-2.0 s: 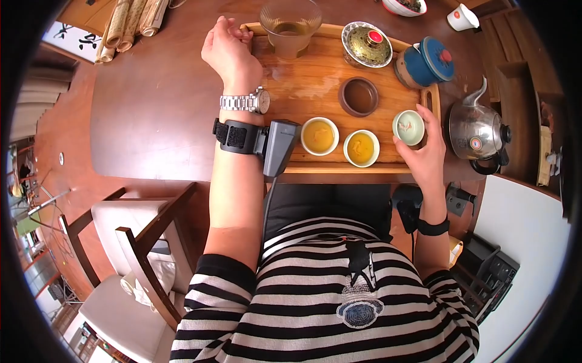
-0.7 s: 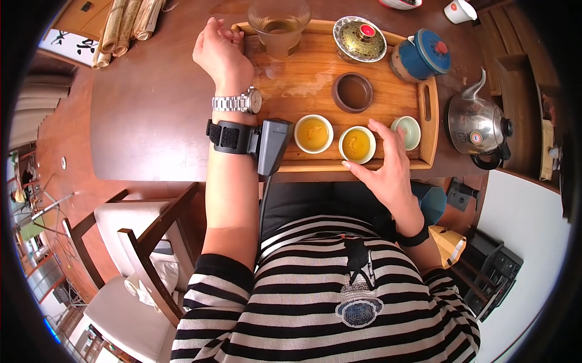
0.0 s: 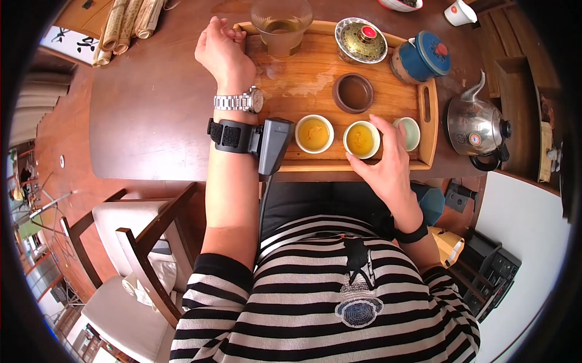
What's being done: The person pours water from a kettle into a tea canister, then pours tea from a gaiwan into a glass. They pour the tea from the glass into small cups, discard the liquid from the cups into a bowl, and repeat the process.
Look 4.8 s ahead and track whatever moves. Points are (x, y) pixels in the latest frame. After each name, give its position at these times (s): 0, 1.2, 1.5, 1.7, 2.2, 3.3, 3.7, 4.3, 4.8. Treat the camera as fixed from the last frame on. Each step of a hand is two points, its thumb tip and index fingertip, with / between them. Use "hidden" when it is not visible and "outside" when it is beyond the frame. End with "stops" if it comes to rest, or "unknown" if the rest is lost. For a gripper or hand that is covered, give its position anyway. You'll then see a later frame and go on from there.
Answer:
pale green teacup: (362, 140) (372, 88) (367, 90) (366, 91) (383, 93) (367, 141) stops
right hand: (354, 153)/(373, 117) (380, 103)/(367, 63) (381, 99)/(362, 69) (378, 101)/(360, 70) (385, 107)/(378, 74) (361, 156)/(374, 120) (331, 165)/(346, 114) (318, 156)/(320, 109) (401, 91)/(421, 68)

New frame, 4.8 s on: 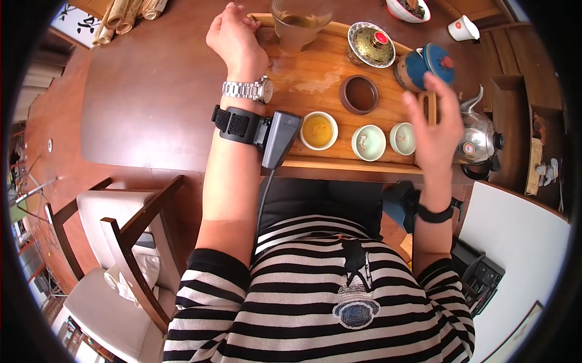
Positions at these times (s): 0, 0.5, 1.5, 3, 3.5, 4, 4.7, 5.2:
brown clay bowl: (359, 94) (359, 94) (359, 94) (358, 94) (389, 91) (460, 75) (458, 72) (456, 68)
blue lid with red knob: (440, 63) (435, 63) (395, 102) stops
right hand: (408, 97)/(428, 77) (440, 56)/(447, 54) (399, 99)/(405, 93) (348, 112)/(365, 70) (377, 108)/(391, 68) (445, 79)/(457, 56) (446, 78)/(464, 57) (452, 79)/(464, 44)

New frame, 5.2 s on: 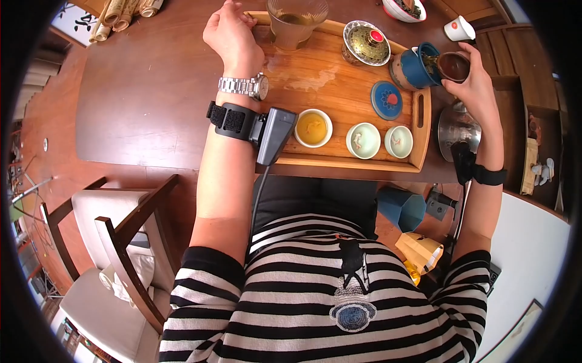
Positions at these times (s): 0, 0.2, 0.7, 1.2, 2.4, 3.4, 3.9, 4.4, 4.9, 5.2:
pale green teacup: (313, 128) (313, 128) (313, 128) (313, 128) (313, 128) (312, 129) (374, 98) (453, 64) (448, 66) (447, 66)
brown clay bowl: (452, 67) (447, 65) (443, 65) (410, 93) (358, 91) stops
right hand: (448, 77)/(460, 43) (450, 78)/(453, 40) (454, 76)/(440, 42) (398, 111)/(411, 65) (320, 148)/(339, 82) (312, 149)/(312, 100) (367, 123)/(382, 63) (445, 70)/(457, 45) (440, 70)/(453, 48) (439, 73)/(452, 49)

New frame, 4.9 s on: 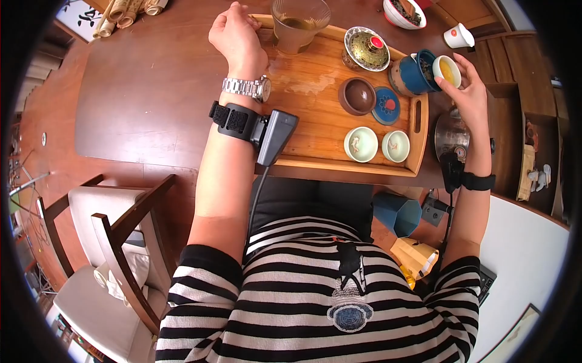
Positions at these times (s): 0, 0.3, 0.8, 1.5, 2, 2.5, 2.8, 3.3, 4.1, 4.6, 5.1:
pale green teacup: (447, 73) (445, 73) (446, 69) (436, 68) (447, 70) (334, 130) (307, 128) stops
blue lid with red knob: (386, 105) (386, 105) (386, 105) (386, 105) (386, 105) (386, 105) (386, 105) (386, 105) (383, 106) (386, 106) (421, 103)
right hand: (438, 77)/(451, 55) (437, 79)/(451, 56) (443, 80)/(451, 51) (446, 74)/(436, 56) (449, 84)/(448, 52) (333, 153)/(333, 106) (307, 147)/(312, 108) (317, 139)/(329, 102) (390, 111)/(391, 97) (392, 110)/(395, 99) (428, 101)/(429, 98)

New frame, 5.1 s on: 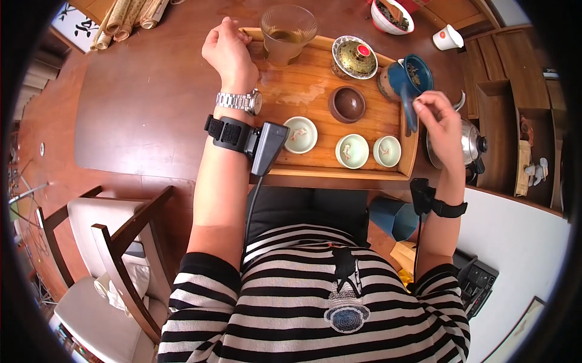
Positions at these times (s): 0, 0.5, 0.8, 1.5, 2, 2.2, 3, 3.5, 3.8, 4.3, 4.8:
blue lid with red knob: (409, 107) (413, 65) (410, 65) (417, 74) stops
right hand: (416, 104)/(418, 102) (416, 58)/(421, 61) (412, 56)/(419, 59) (421, 66)/(426, 69) (407, 69)/(421, 57) (397, 79)/(411, 51) (427, 84)/(417, 103) (428, 79)/(419, 78) (422, 88)/(412, 101) (409, 90)/(440, 70) (402, 86)/(427, 64)

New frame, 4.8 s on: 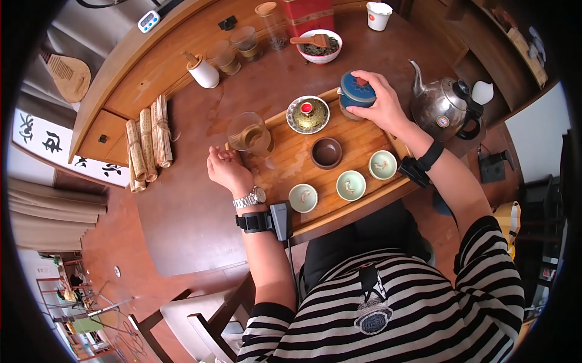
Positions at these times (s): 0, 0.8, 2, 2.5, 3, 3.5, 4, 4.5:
left hand: (209, 147)/(217, 148) (209, 148)/(216, 147) (205, 169)/(209, 170) (211, 178)/(214, 179) (218, 179)/(221, 182) (295, 128)/(290, 127) (305, 105)/(296, 102) (309, 111)/(299, 104)
right hand: (353, 107)/(355, 74) (355, 111)/(355, 68) (412, 124)/(407, 120) (413, 125)/(408, 117) (413, 128)/(408, 122) (409, 132)/(403, 134) stops

